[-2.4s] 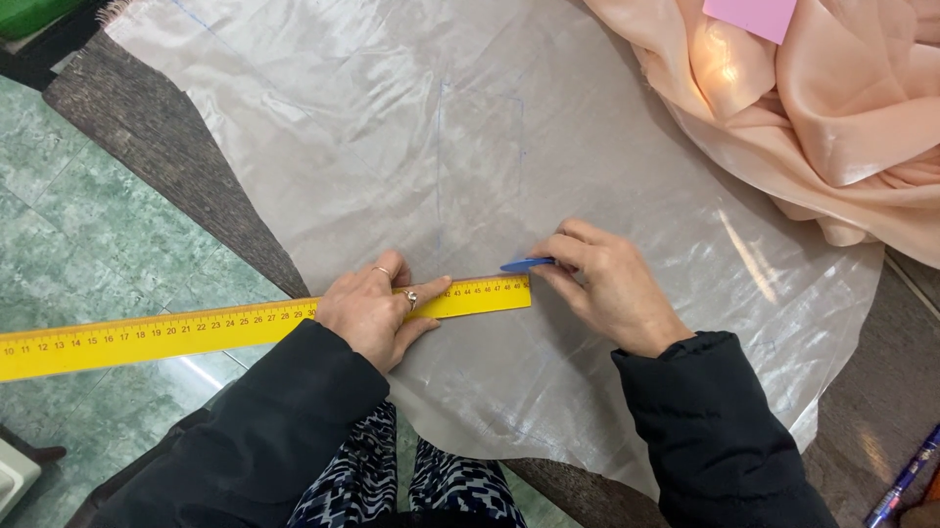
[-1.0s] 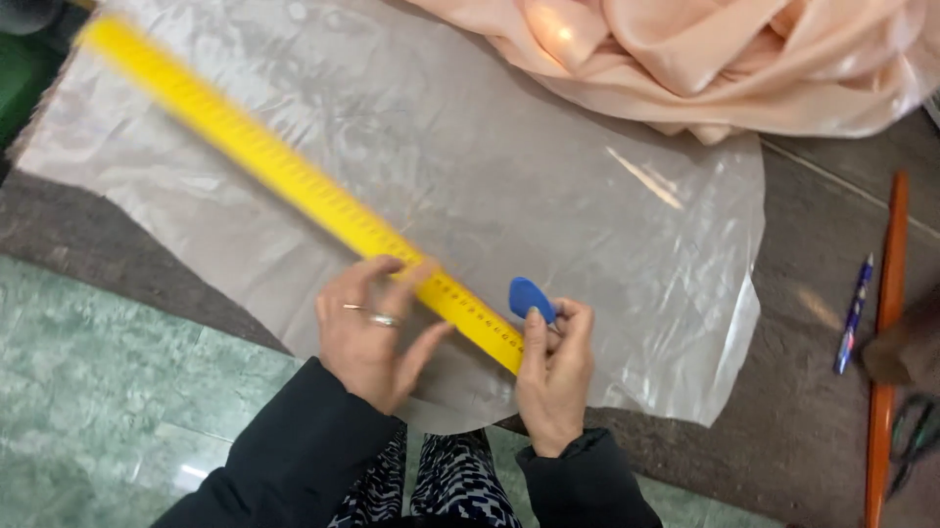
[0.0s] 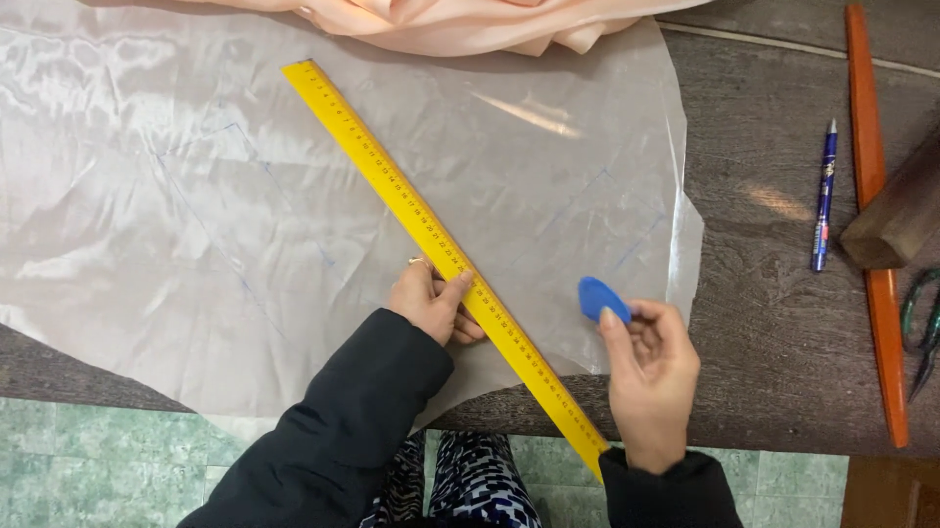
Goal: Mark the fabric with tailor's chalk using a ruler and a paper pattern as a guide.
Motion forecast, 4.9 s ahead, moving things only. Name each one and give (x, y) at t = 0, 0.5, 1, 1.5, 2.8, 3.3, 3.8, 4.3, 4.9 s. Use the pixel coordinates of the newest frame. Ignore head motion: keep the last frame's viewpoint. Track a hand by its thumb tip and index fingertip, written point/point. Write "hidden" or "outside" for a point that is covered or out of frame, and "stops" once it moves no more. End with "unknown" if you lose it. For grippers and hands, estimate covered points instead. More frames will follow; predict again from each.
long yellow ruler: (441, 252) (447, 250) (442, 244) (439, 238) (330, 299) (252, 444) (309, 487) (322, 477) (322, 476)
blue tailor's chalk: (601, 301) (534, 276) (522, 276) (506, 276) (580, 320) (486, 293) (567, 165) (550, 171) (525, 210)
left hand: (472, 273)/(459, 280) (481, 278)/(466, 281) (480, 277)/(466, 279) (478, 274)/(465, 278) (389, 325)/(390, 343) (506, 405)/(510, 355) (469, 370)/(462, 328) (479, 361)/(474, 322) (476, 358)/(470, 321)
right hand: (606, 319)/(618, 310) (538, 283)/(546, 280) (528, 283)/(532, 282) (510, 282)/(516, 282) (588, 336)/(600, 332) (498, 304)/(508, 295) (580, 172)/(590, 168) (563, 175)/(567, 166) (538, 218)/(539, 202)

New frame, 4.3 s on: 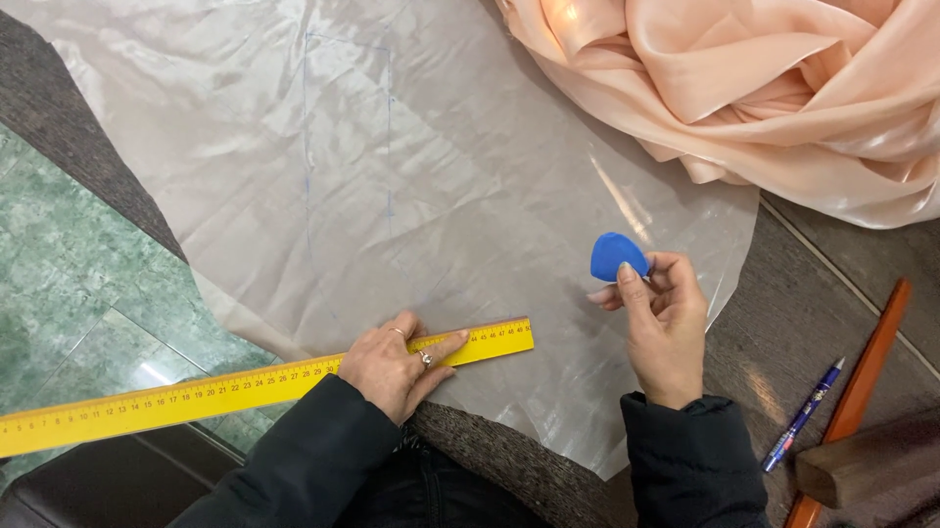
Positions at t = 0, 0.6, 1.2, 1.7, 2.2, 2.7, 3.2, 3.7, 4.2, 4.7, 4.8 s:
long yellow ruler: (257, 387) (257, 387) (258, 387) (259, 387) (253, 378) (224, 337) (199, 215) outside outside outside outside
blue tailor's chalk: (617, 257) (577, 274) (523, 312) (518, 314) (582, 300) (476, 321) (455, 296) (427, 208) (332, 162) (347, 151) (379, 140)
left hand: (451, 371)/(468, 336) (450, 367)/(465, 333) (448, 366)/(466, 328) (450, 367)/(465, 331) (449, 381)/(471, 345) (445, 388)/(474, 361) (137, 232)/(115, 222) outside outside outside outside
right hand: (627, 267)/(632, 262) (584, 287)/(592, 275) (537, 315)/(529, 310) (530, 315)/(525, 313) (591, 320)/(593, 310) (482, 333)/(491, 332) (458, 317)/(468, 306) (437, 219)/(439, 219) (329, 175)/(330, 155) (352, 162)/(369, 153) (390, 152)/(398, 144)

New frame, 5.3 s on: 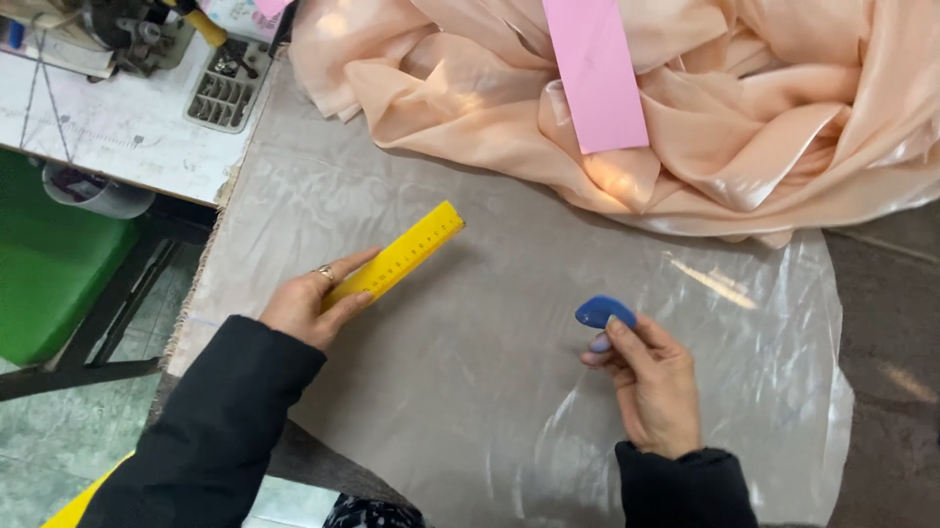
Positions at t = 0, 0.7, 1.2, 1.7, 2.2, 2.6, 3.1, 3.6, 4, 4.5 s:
long yellow ruler: (367, 282) (403, 279) (405, 283) (406, 284) (407, 285) (406, 285) (408, 284) (408, 284) (408, 286) (394, 287)
blue tailor's chalk: (604, 312) (554, 244) (535, 244) (527, 245) (525, 244) (522, 243) (509, 249) (504, 248) (497, 244) (537, 271)
left hand: (366, 297)/(376, 249) (407, 298)/(423, 260) (406, 301)/(422, 264) (406, 300)/(420, 265) (405, 300)/(420, 264) (405, 299)/(419, 265) (407, 300)/(423, 266) (405, 300)/(421, 268) (405, 300)/(419, 269) (392, 305)/(403, 266)
right hand: (612, 325)/(603, 323) (553, 245)/(558, 238) (535, 244)/(538, 237) (528, 249)/(531, 240) (526, 247)/(528, 241) (522, 247)/(524, 241) (509, 251)/(514, 247) (505, 250)/(508, 246) (498, 246)/(501, 244) (541, 271)/(542, 272)

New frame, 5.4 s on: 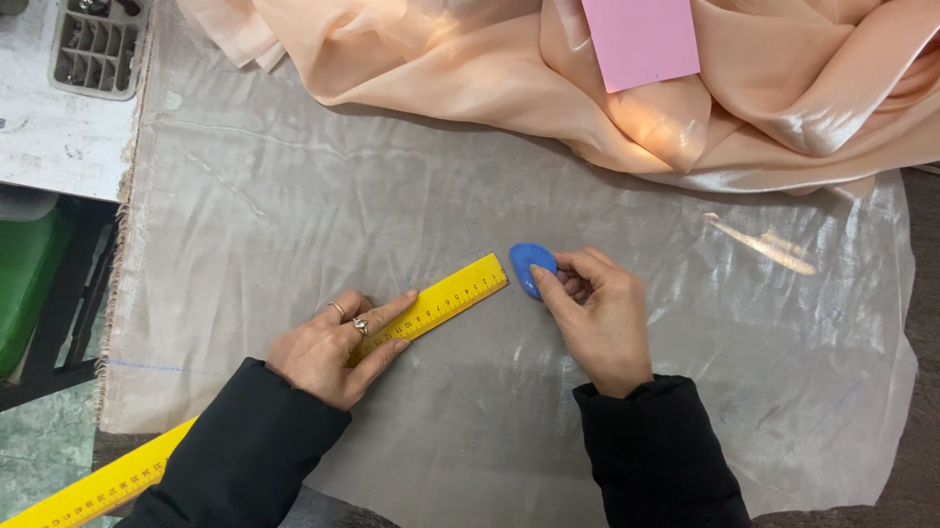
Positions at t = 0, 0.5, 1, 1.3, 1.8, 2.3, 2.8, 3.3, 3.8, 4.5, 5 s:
long yellow ruler: (399, 326) (401, 326) (405, 323) (398, 324) (400, 332) (422, 355) (419, 356) (423, 356) (420, 375) (439, 385) (441, 386)
blue tailor's chalk: (533, 267) (525, 270) (532, 276) (519, 274) (555, 301) (564, 300) (551, 300) (538, 296) (589, 332) (573, 333) (563, 331)
left hand: (399, 346)/(413, 298) (401, 345)/(416, 298) (401, 346)/(417, 296) (398, 345)/(413, 295) (400, 354)/(412, 301) (423, 378)/(434, 325) (421, 377)/(431, 325) (421, 378)/(434, 324) (422, 397)/(425, 339) (437, 408)/(444, 354) (439, 407)/(446, 354)
right hand: (534, 270)/(537, 265) (525, 275)/(529, 268) (536, 281)/(539, 279) (520, 279)/(524, 277) (555, 306)/(563, 308) (568, 305)/(572, 303) (553, 307)/(556, 302) (539, 304)/(544, 297) (592, 341)/(591, 347) (574, 343)/(572, 339) (563, 340)/(561, 339)

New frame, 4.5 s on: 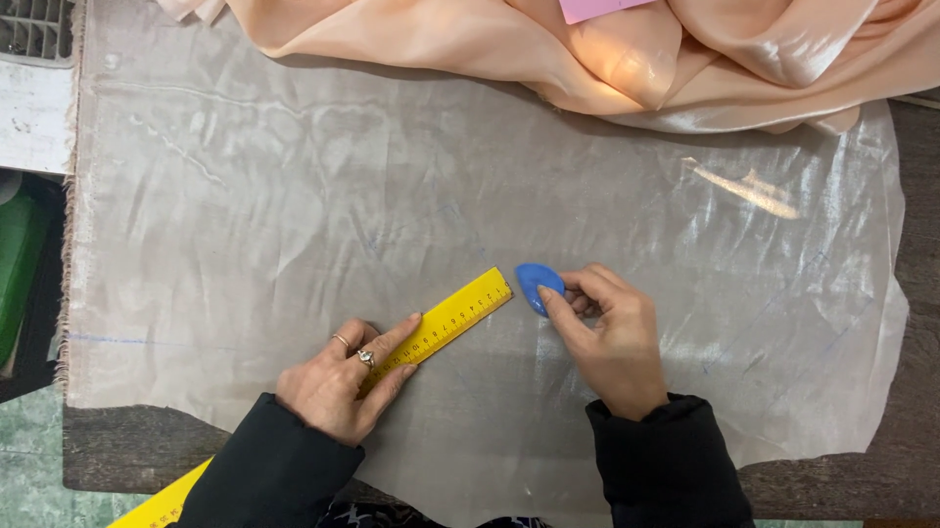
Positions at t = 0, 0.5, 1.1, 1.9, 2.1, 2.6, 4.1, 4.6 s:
long yellow ruler: (408, 349) (410, 349) (413, 365) (429, 377) (430, 376) (413, 377) (432, 385) (433, 385)
blue tailor's chalk: (539, 286) (529, 285) (557, 318) (552, 316) (544, 312) (582, 341) (585, 339) (570, 337)
left hand: (408, 372)/(413, 317) (409, 370)/(413, 316) (414, 387)/(418, 330) (428, 400)/(431, 345) (429, 399)/(432, 344) (416, 400)/(412, 343) (432, 404)/(436, 356) (432, 405)/(437, 356)
right hand: (540, 296)/(539, 292) (529, 293)/(528, 293) (558, 328)/(558, 326) (555, 325)/(551, 323) (543, 321)/(540, 315) (585, 350)/(586, 351) (591, 348)/(593, 341) (573, 342)/(575, 338)

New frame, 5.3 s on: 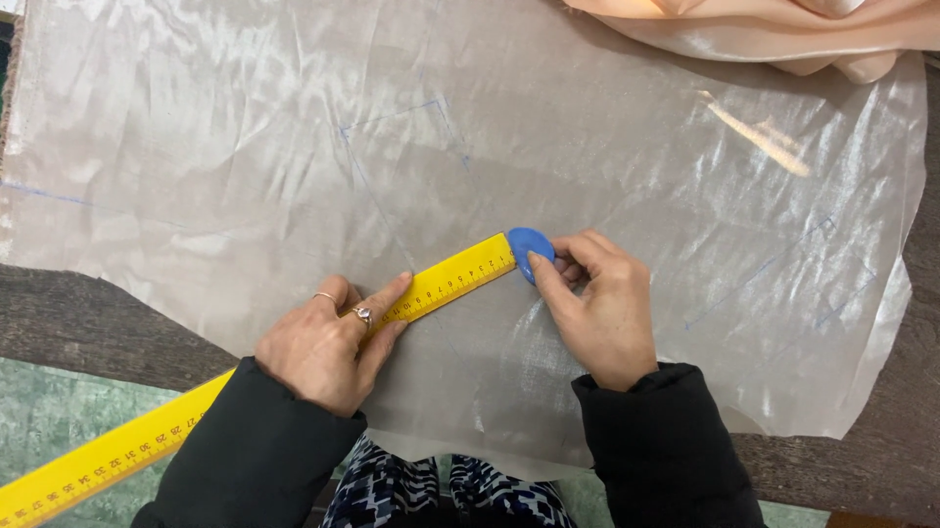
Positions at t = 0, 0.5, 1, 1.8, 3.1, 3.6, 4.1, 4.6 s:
long yellow ruler: (401, 307) (401, 325) (408, 328) (396, 333) (434, 364) (415, 377) (437, 388) (456, 399)
blue tailor's chalk: (530, 251) (563, 277) (557, 277) (571, 305) (561, 300) (614, 305) (615, 302) (618, 315)
left hand: (397, 327)/(409, 274) (401, 345)/(408, 293) (405, 348)/(413, 297) (398, 354)/(406, 302) (435, 384)/(433, 333) (421, 396)/(410, 344) (444, 404)/(429, 353) (463, 419)/(454, 364)
right hand: (531, 257)/(537, 257) (565, 285)/(569, 286) (560, 284)/(563, 285) (574, 313)/(583, 313) (561, 308)/(561, 310) (618, 312)/(621, 318) (620, 312)/(618, 305) (624, 321)/(625, 313)

